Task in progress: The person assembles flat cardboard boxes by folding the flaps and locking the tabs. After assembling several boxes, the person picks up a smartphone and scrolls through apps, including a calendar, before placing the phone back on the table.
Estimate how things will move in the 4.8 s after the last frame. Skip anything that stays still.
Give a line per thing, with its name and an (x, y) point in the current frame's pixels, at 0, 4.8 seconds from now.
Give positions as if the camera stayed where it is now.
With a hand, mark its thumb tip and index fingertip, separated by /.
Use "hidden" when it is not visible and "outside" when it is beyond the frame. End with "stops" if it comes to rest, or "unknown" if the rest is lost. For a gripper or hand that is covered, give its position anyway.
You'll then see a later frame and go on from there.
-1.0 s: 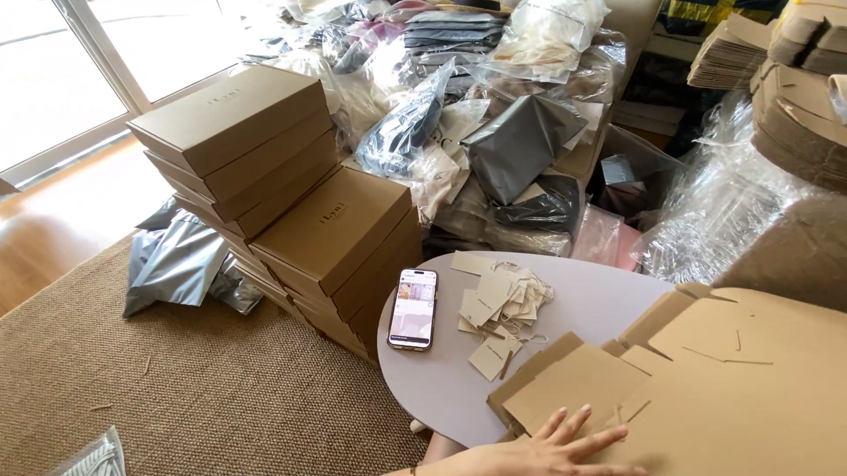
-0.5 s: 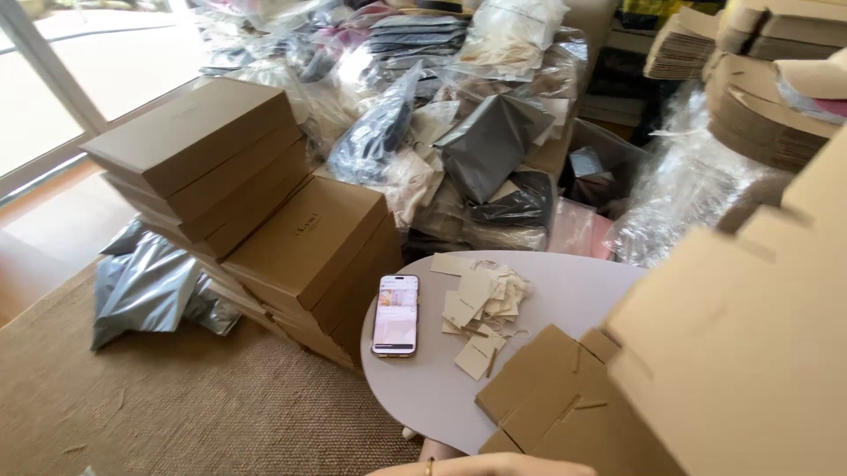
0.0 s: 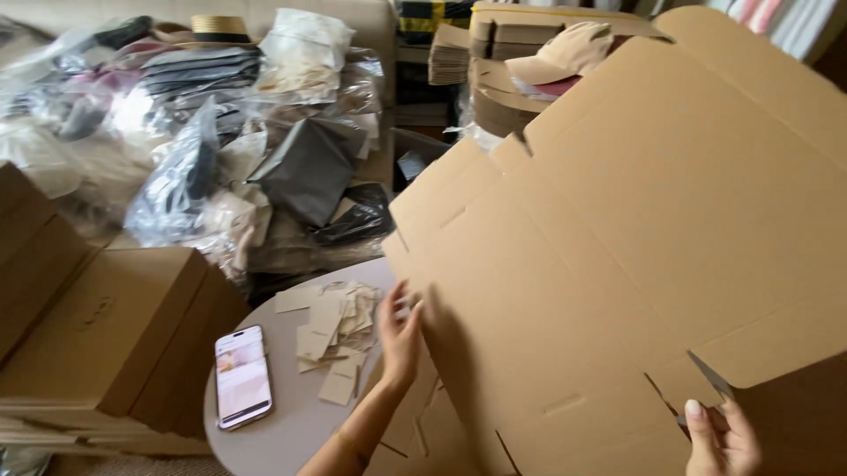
left hand: (419, 304)/(405, 282) (461, 311)/(458, 268)

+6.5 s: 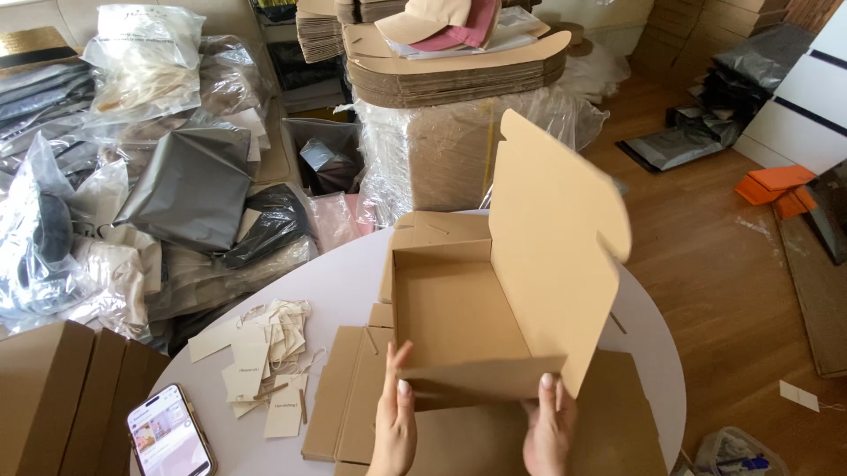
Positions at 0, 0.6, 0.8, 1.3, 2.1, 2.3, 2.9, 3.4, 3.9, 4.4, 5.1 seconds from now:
brown cardboard mailer box: (479, 311) (464, 282) (494, 254) (470, 243) (494, 315) (494, 319) (490, 320) (486, 322) (487, 318) (487, 312) (484, 347)
white paper tag with string: hidden hidden hidden hidden hidden hidden (450, 277) (490, 348) (491, 346) (491, 346) hidden
left hand: (403, 382)/(407, 347) (419, 403)/(384, 361) (427, 401)/(409, 380) (462, 392)/(421, 374) (261, 362)/(258, 333) (246, 369)/(255, 339) (419, 293)/(426, 290) (472, 326)/(467, 323) (354, 260)/(315, 204) (403, 275)/(401, 241) (394, 408)/(412, 352)
right hand: (550, 379)/(543, 392) (511, 352)/(532, 355) (475, 341)/(476, 324) (476, 353)/(481, 337) (562, 322)/(591, 337) (559, 322)/(583, 338) (556, 313)/(579, 312) (555, 308)/(576, 310) (602, 246)/(622, 215) (570, 292)/(575, 293) (552, 411)/(561, 347)

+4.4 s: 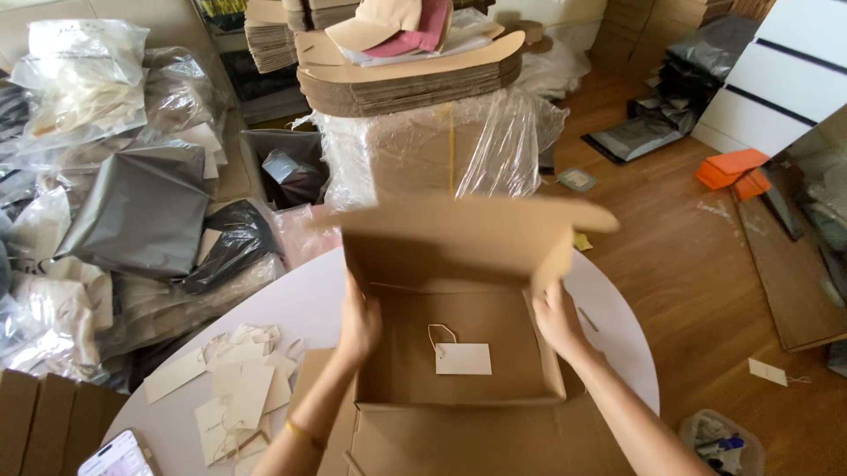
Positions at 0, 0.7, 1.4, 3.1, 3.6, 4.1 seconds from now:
brown cardboard mailer box: (458, 324) (455, 363) (461, 265) (408, 311) outside outside
brown cardboard mailer box: (463, 439) (463, 439) (463, 439) (463, 439) (463, 439) (432, 385)
left hand: (367, 294)/(362, 259) (366, 435)/(379, 376) (357, 239)/(352, 241) (265, 359)/(272, 350) outside outside/(324, 434)
right hand: (541, 295)/(546, 296) (527, 423)/(533, 355) (579, 222)/(567, 200) (538, 313)/(531, 274) unknown

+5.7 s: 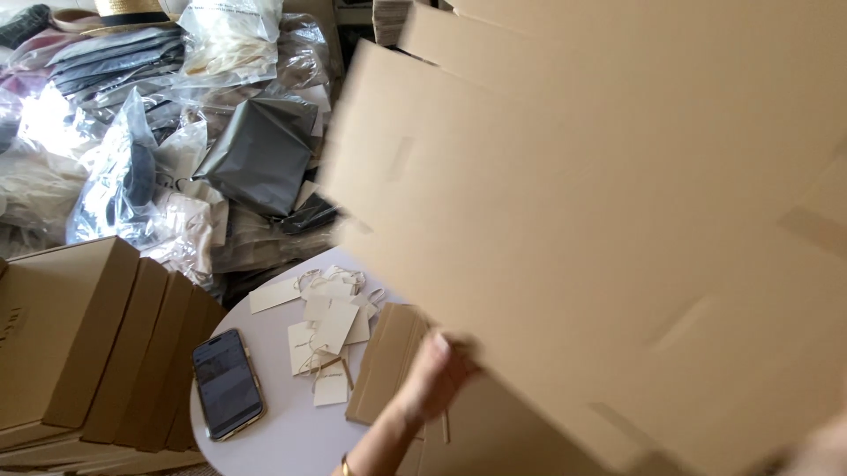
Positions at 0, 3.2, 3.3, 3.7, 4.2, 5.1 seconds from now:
brown cardboard mailer box: (609, 212) (493, 324) (495, 323) (511, 322) (534, 320) (587, 275)
left hand: (442, 344)/(460, 339) (446, 224)/(437, 214) (442, 215)/(441, 212) (444, 251)/(441, 210) (430, 363)/(435, 312) (465, 301)/(494, 286)

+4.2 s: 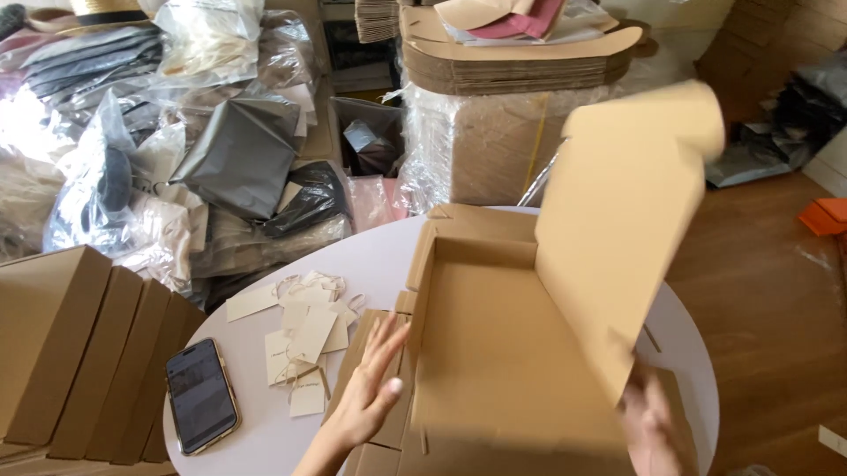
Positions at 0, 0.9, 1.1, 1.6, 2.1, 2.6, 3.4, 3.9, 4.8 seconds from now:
brown cardboard mailer box: (510, 337) (536, 306) (528, 307) (503, 342) (498, 306) (497, 303) (552, 257) (508, 311) (509, 327)
left hand: (403, 384)/(411, 328) (432, 326)/(466, 307) (420, 334)/(444, 317) (408, 388)/(411, 360) (430, 374)/(430, 373) (425, 358)/(418, 340) (453, 391)/(444, 365) (339, 361)/(327, 340) (433, 276)/(418, 233)
right hand: (629, 405)/(611, 343) (668, 361)/(602, 314) (621, 356)/(653, 310) (573, 416)/(565, 399) (564, 376)/(572, 362) (554, 367)/(558, 359) (511, 340)/(515, 334) (580, 340)/(587, 337) (595, 301)/(603, 287)

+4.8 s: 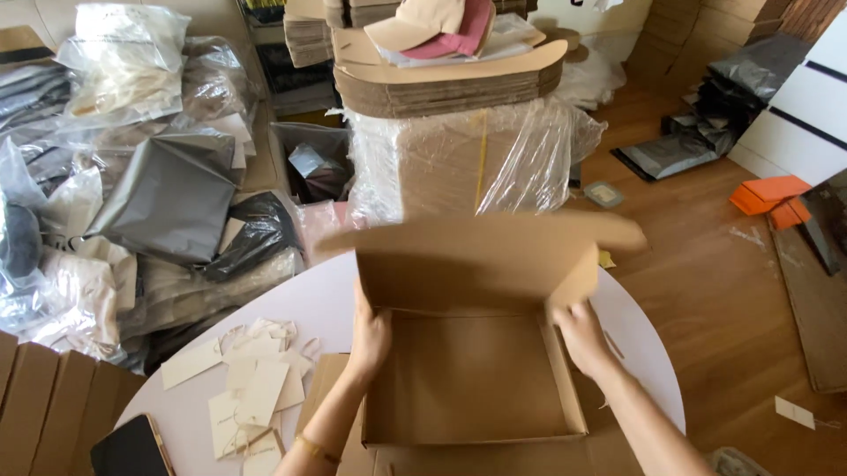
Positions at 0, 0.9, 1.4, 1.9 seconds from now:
brown cardboard mailer box: (470, 350) (466, 386) (474, 287) (464, 281)
left hand: (386, 307)/(365, 264) outside/(371, 419) (349, 273)/(347, 257) (381, 257)/(366, 238)
right hand: (551, 312)/(559, 296) outside/(556, 413) (596, 270)/(581, 248) (566, 256)/(562, 242)

